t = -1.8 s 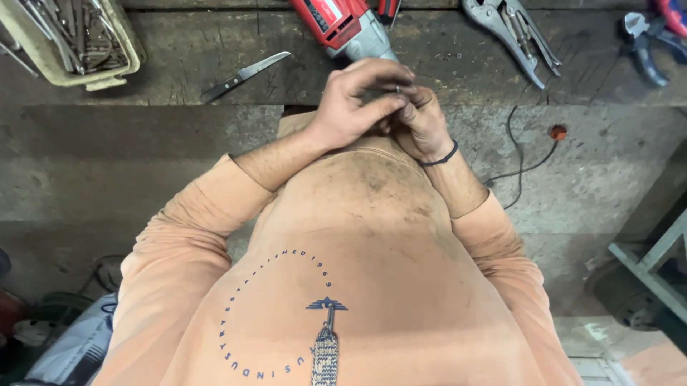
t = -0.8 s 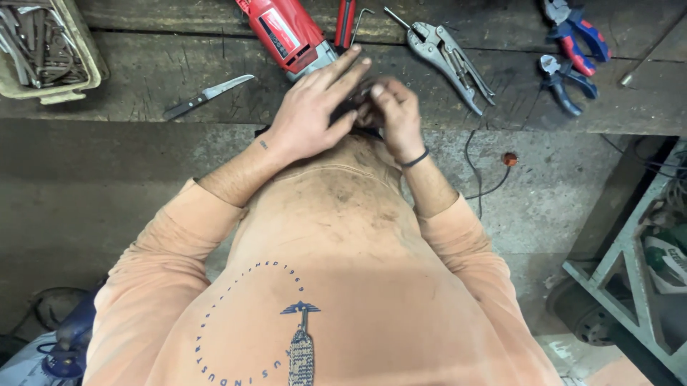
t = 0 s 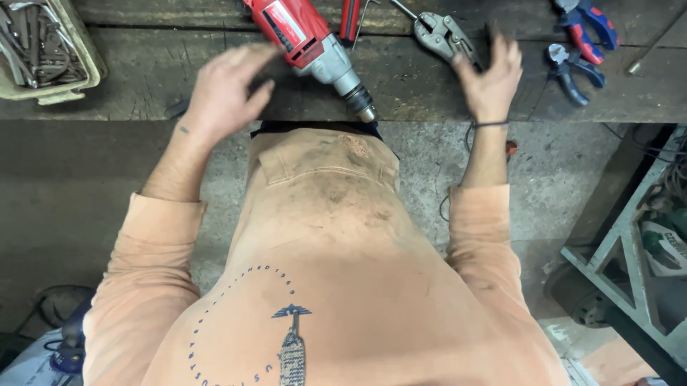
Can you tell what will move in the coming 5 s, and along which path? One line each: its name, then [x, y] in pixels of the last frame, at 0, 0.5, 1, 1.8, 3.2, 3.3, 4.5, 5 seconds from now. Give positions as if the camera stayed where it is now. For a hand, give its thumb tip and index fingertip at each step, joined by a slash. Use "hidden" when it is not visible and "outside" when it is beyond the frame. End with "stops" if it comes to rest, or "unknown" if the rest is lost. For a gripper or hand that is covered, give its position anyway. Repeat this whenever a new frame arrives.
red and grey electric drill: [308, 45] [326, 76] [304, 119] [312, 127] [319, 133] [319, 133] hidden hidden
silver locking pliers with clamped rod: [451, 45] [419, 103] [360, 201] [353, 190] [364, 190] [363, 189] [377, 181] [380, 186]
left hand: [275, 88]/[281, 53] [290, 80]/[318, 56] [279, 128]/[310, 97] [315, 148]/[325, 110] unknown
right hand: [462, 54]/[492, 31] [428, 113]/[450, 95] [363, 213]/[377, 184] [351, 211]/[364, 180] [357, 208]/[346, 195] [357, 208]/[349, 195] [366, 194]/[392, 176] [364, 198]/[385, 186]

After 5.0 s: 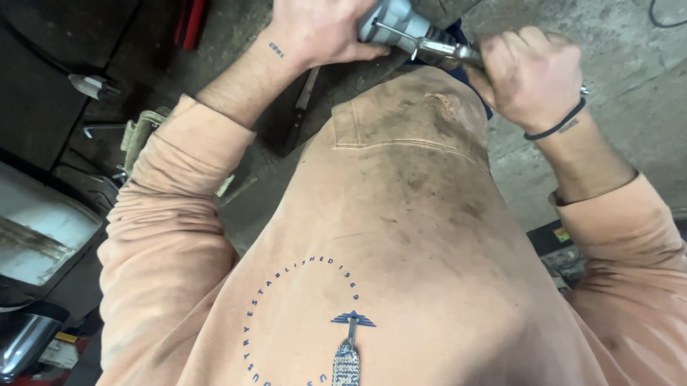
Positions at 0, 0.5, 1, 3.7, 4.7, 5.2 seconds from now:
red and grey electric drill: hidden [301, 6] [301, 5] [291, 6] outside outside
silver locking pliers with clamped rod: [456, 51] [449, 59] [451, 68] [445, 61] [450, 64] [450, 59]
right hand: [463, 79]/[493, 47] [461, 77]/[473, 60] [474, 101]/[470, 58] [444, 91]/[470, 63] [461, 98]/[471, 73] [453, 97]/[490, 47]

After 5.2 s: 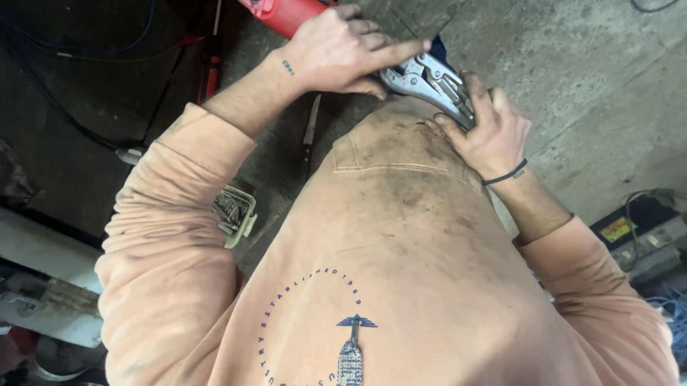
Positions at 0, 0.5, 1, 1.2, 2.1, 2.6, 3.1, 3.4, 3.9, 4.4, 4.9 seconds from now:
red and grey electric drill: [295, 15] [296, 22] [294, 20] [292, 22] [293, 20] [283, 19] [288, 26] [285, 25] [287, 28] [279, 26] hidden
silver locking pliers with clamped rod: [435, 86] [442, 86] [428, 91] [428, 84] [424, 95] [417, 91] [419, 90] [420, 102] [424, 103] [427, 87] [426, 85]
left hand: [380, 96]/[422, 39] [393, 92]/[382, 54] [388, 97]/[370, 62] [388, 98]/[372, 63] [381, 97]/[368, 60] [381, 93]/[377, 49] [387, 93]/[377, 54] [386, 83]/[378, 62] [389, 89]/[379, 64] [378, 92]/[393, 45] [378, 89]/[379, 59]
right hand: [441, 119]/[470, 74] [450, 106]/[478, 73] [445, 110]/[448, 84] [429, 106]/[439, 84] [427, 118]/[422, 92] [407, 118]/[432, 64] [404, 118]/[430, 75] [432, 137]/[443, 114] [442, 131]/[443, 135] [446, 121]/[472, 89] [445, 114]/[468, 97]

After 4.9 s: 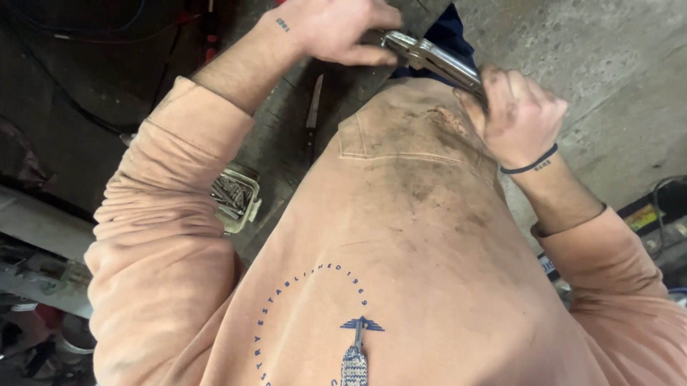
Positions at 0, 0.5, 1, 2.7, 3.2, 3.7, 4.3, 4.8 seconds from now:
silver locking pliers with clamped rod: [440, 64] [441, 74] [432, 77] [457, 66] [445, 69] [445, 71] [456, 81] [450, 78]
left hand: [387, 69]/[389, 35] [384, 59]/[377, 39] [395, 60]/[389, 30] [382, 74]/[403, 25] [381, 57]/[386, 37] [393, 69]/[406, 23] [395, 42]/[401, 36] [394, 53]/[403, 33]
right hand: [460, 96]/[486, 77] [476, 102]/[457, 97] [436, 114]/[467, 65] [466, 110]/[495, 92] [486, 107]/[472, 84] [460, 106]/[486, 65] [529, 107]/[484, 95] [483, 123]/[479, 109]

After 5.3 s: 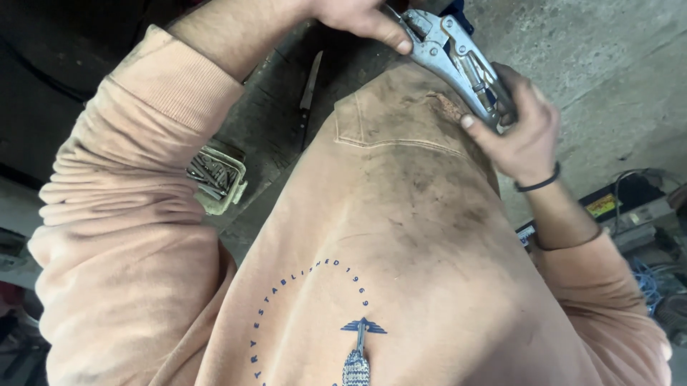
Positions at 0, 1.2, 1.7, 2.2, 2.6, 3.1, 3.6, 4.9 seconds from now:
left hand: [408, 51]/[408, 19] [415, 61]/[446, 10] [420, 30]/[417, 18] [412, 48]/[434, 25] [413, 56]/[443, 15] [409, 43]/[415, 20] [408, 65]/[434, 16] [408, 56]/[430, 32]
right hand: [465, 117]/[504, 69] [488, 106]/[505, 74] [485, 127]/[484, 85] [483, 106]/[496, 54] [476, 100]/[500, 81] [501, 116]/[483, 90] [463, 116]/[490, 70] [489, 116]/[500, 80]

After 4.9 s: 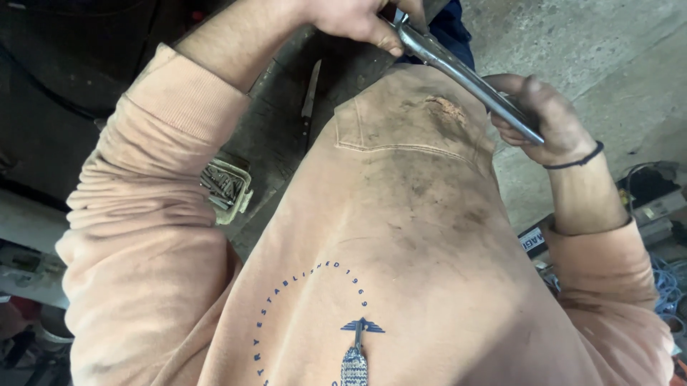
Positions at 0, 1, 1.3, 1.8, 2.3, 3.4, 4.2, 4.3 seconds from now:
silver locking pliers with clamped rod: [464, 75] [459, 77] [458, 77] [471, 69] [463, 71] [451, 65] [454, 62] [454, 60]
left hand: [402, 60]/[422, 35] [404, 68]/[417, 27] [404, 55]/[412, 32] [407, 62]/[439, 15] [395, 43]/[402, 25] [396, 53]/[395, 20] [399, 45]/[403, 21] [399, 44]/[403, 18]
right hand: [486, 116]/[495, 79] [476, 122]/[497, 87] [484, 113]/[508, 90] [489, 117]/[514, 77] [526, 91]/[492, 80] [491, 118]/[517, 96] [477, 99]/[495, 86] [474, 99]/[493, 83]

